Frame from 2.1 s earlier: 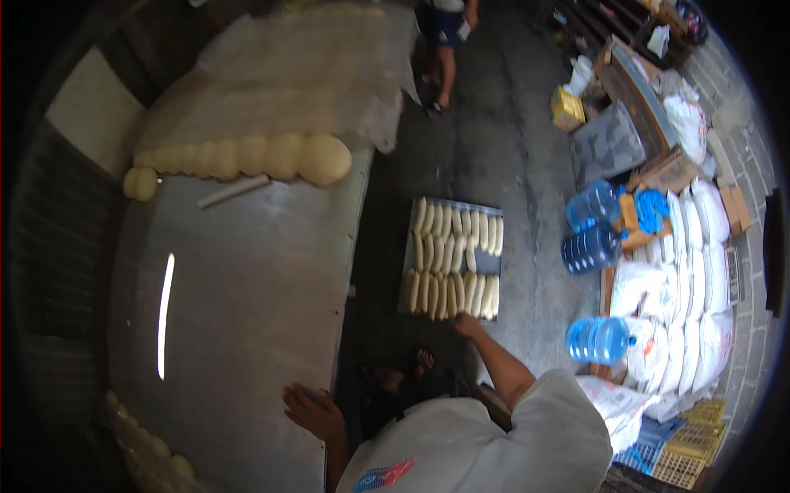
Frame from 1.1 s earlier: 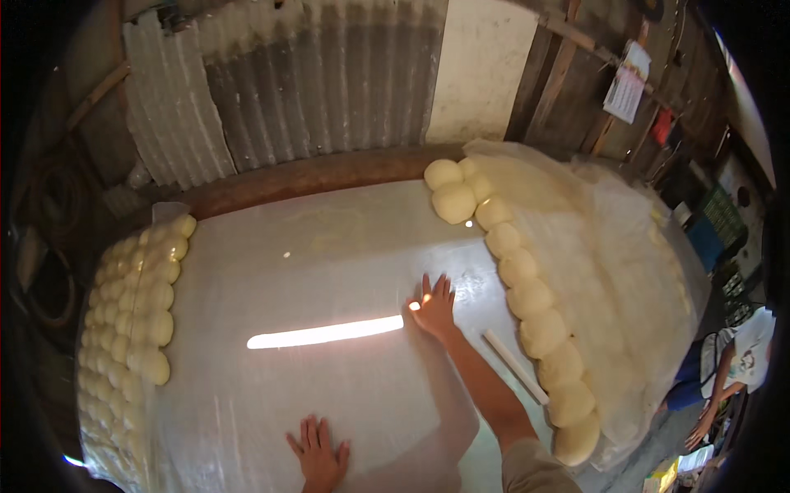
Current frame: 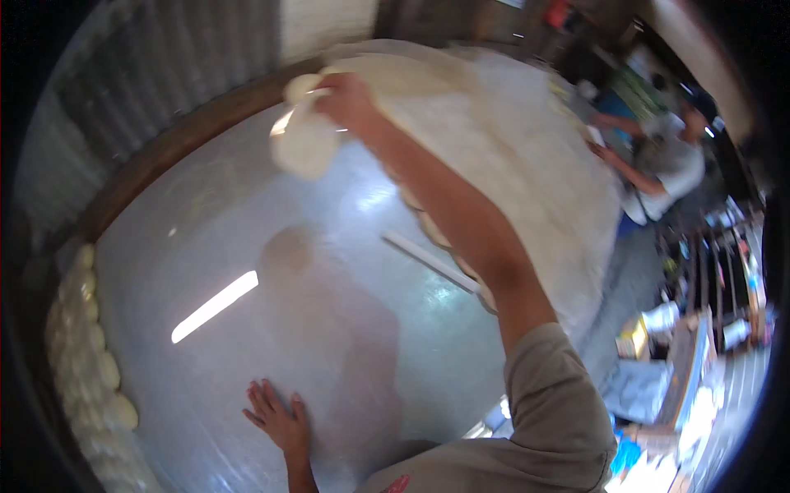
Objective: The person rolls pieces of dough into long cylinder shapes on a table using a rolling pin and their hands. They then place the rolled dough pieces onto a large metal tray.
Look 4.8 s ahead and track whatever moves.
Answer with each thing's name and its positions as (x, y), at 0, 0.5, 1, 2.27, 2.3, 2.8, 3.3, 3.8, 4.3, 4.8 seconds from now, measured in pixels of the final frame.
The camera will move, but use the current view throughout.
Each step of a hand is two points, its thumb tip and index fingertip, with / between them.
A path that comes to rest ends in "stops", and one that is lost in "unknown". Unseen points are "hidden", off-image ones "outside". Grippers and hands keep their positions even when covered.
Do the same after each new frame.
pale dough piece: (306, 138) (275, 360) (318, 390) (302, 355) stops
white rolling pin: (430, 261) (430, 261) (430, 261) (430, 261) (430, 261) (409, 272) (304, 352) (294, 359) (281, 339) (263, 311)
left hand: (295, 399)/(264, 384) (256, 397)/(241, 380) (288, 380)/(276, 359) (235, 414)/(207, 410) (239, 421)/(211, 416) (247, 424)/(222, 417) (253, 410)/(208, 398) (259, 365)/(239, 351) (264, 344)/(234, 328) (251, 329)/(224, 302)
right hand: (312, 108)/(312, 94) (305, 404)/(288, 384) (321, 369)/(327, 340) (417, 304)/(445, 274) (437, 299)/(465, 272) (425, 299)/(436, 287) (355, 364)/(351, 348) (297, 332)/(297, 290) (282, 328)/(278, 287) (272, 303)/(264, 259)

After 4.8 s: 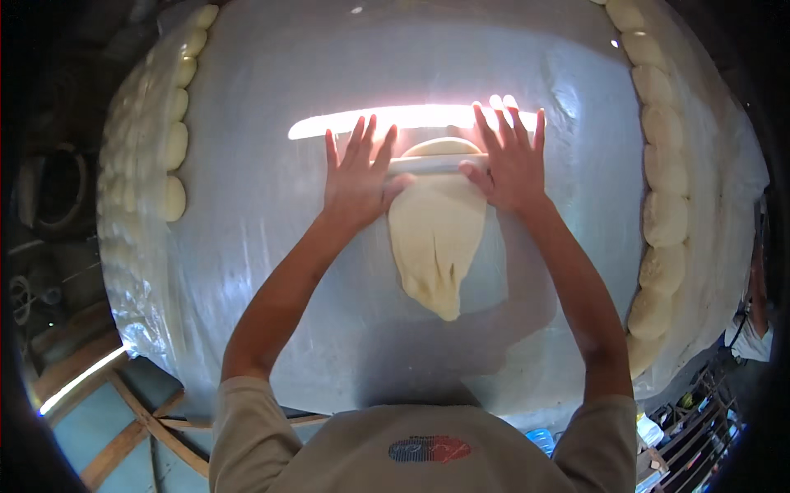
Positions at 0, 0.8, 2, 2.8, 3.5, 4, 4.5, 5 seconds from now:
pale dough piece: (437, 226) (437, 226) (437, 226) (437, 226) (437, 226) (437, 226) (437, 226) (432, 244)
white rolling pin: (434, 164) (437, 191) (410, 214) (436, 286) (411, 358) (412, 387) (574, 324) (609, 327)
left hand: (409, 177)/(392, 127) (406, 186)/(382, 144) (384, 165)/(351, 137) (422, 234)/(375, 190) (397, 321)/(364, 290) (395, 381)/(375, 353) (391, 260)/(362, 220) (437, 133)/(423, 114)
right hand: (459, 164)/(480, 109) (472, 201)/(483, 165) (436, 179)/(476, 137) (434, 231)/(482, 180) (418, 335)/(448, 290) (435, 374)/(449, 357) (578, 341)/(593, 333) (455, 154)/(468, 131)

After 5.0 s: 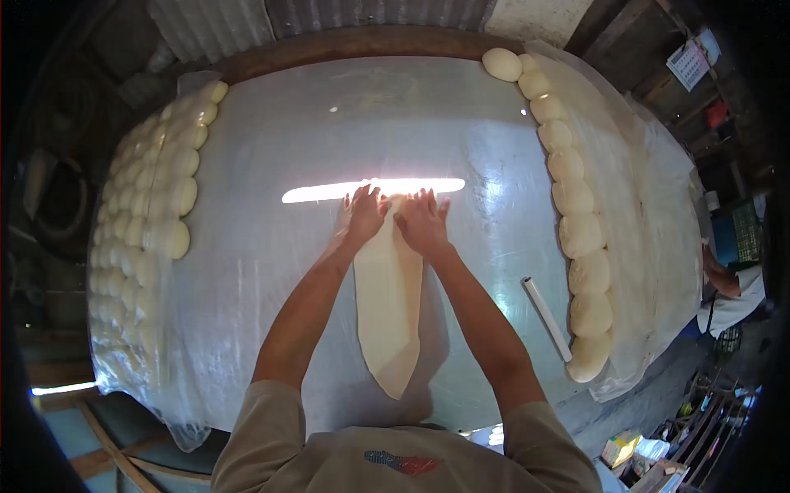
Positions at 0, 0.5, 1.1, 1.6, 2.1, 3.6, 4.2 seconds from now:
pale dough piece: (389, 293) (376, 347) (425, 301) (407, 287) (405, 294) stops
left hand: (387, 200)/(378, 186) (361, 276)/(359, 273) (360, 188)/(366, 178) (383, 344)/(382, 341) (373, 384)/(385, 367) (363, 412)/(358, 389) (367, 410)/(361, 387)
right hand: (401, 215)/(411, 196) (445, 286)/(447, 275) (529, 204)/(525, 170) (436, 349)/(429, 338) (415, 384)/(421, 363) (381, 395)/(395, 368) (398, 405)/(408, 383)

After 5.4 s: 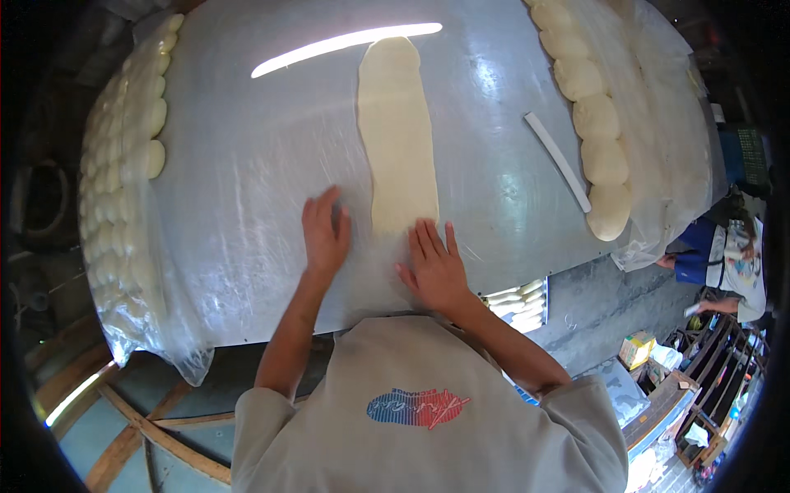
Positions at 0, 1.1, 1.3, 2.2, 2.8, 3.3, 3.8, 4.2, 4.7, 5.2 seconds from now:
pale dough piece: (397, 136) (392, 133) (393, 129) (396, 140) (396, 141) (397, 144) (396, 151) (402, 161) (398, 172) (398, 188)
left hand: (345, 213)/(337, 192) (365, 57)/(368, 54) (369, 63)/(370, 58) (369, 78)/(377, 61) (366, 110)/(368, 90) (401, 137)/(375, 96) (394, 168)/(367, 129) (396, 147)/(366, 110) (390, 165)/(359, 127) (384, 218)/(357, 179)
right hand: (398, 270)/(413, 236) (409, 65)/(405, 57) (409, 65)/(406, 57) (413, 80)/(403, 64) (410, 104)/(408, 80) (403, 141)/(415, 101) (407, 145)/(424, 105) (401, 143)/(420, 105) (413, 157)/(434, 124) (420, 194)/(444, 153)

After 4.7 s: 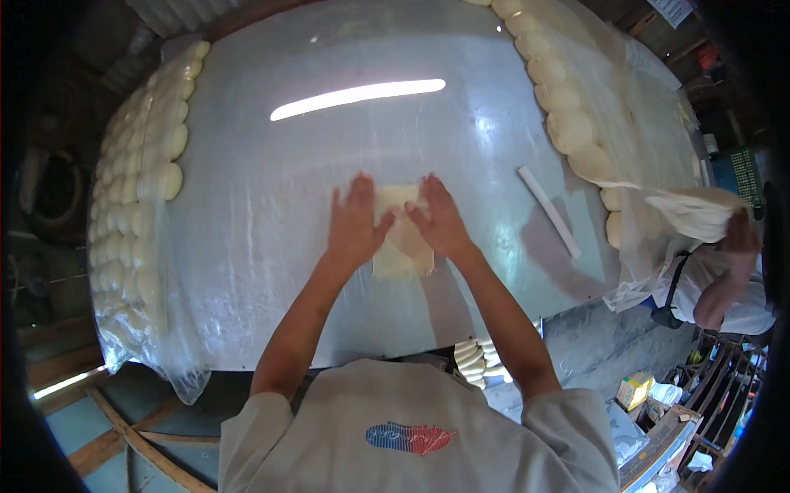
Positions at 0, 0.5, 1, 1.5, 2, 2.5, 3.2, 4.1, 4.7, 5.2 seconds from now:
pale dough piece: (400, 222) (397, 236) (394, 286) (400, 293) (397, 220) (389, 189) (396, 238) (385, 227) (386, 207) (384, 211)
left hand: (393, 215)/(367, 177) (385, 263)/(362, 226) (393, 301)/(382, 250) (373, 279)/(388, 251) (414, 204)/(399, 170) (388, 128)/(374, 103) (409, 204)/(389, 166) (360, 242)/(338, 200) (383, 156)/(365, 130) (361, 177)/(343, 149)
right hand: (414, 208)/(434, 178) (419, 243)/(443, 206) (413, 286)/(426, 244) (420, 280)/(409, 251) (376, 189)/(379, 156) (387, 133)/(392, 108) (385, 202)/(388, 173) (398, 228)/(406, 186) (383, 145)/(392, 123) (392, 176)/(397, 148)

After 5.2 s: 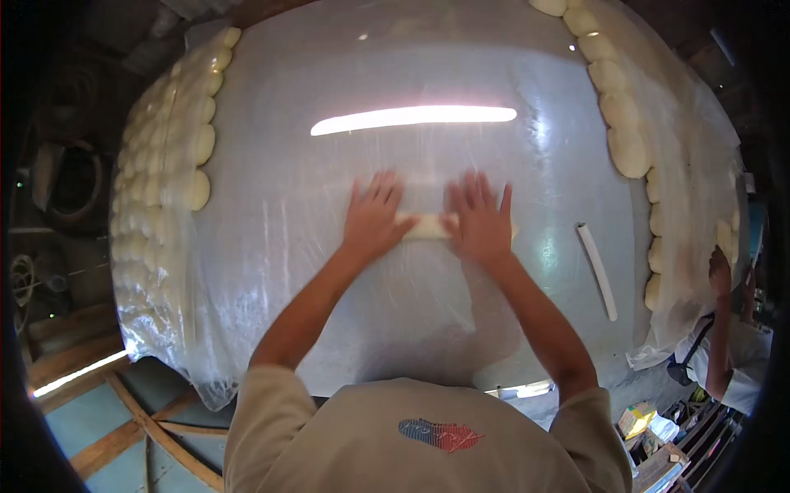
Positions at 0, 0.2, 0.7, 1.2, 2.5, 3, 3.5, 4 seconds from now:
pale dough piece: (428, 227) (437, 259) (441, 237) (436, 234) (549, 422) (514, 413) stops
left hand: (414, 212)/(396, 175) (391, 313)/(375, 270) (402, 247)/(388, 213) (384, 281)/(370, 245) (426, 358)/(424, 330) (418, 352)/(418, 332) (429, 372)/(436, 359) (474, 375)/(486, 367)
right hand: (448, 215)/(457, 182) (457, 308)/(470, 267) (472, 253)/(489, 220) (487, 284)/(518, 249) (538, 459)/(551, 457) (436, 433)/(439, 434) (479, 415)/(474, 421) (503, 414)/(504, 417)

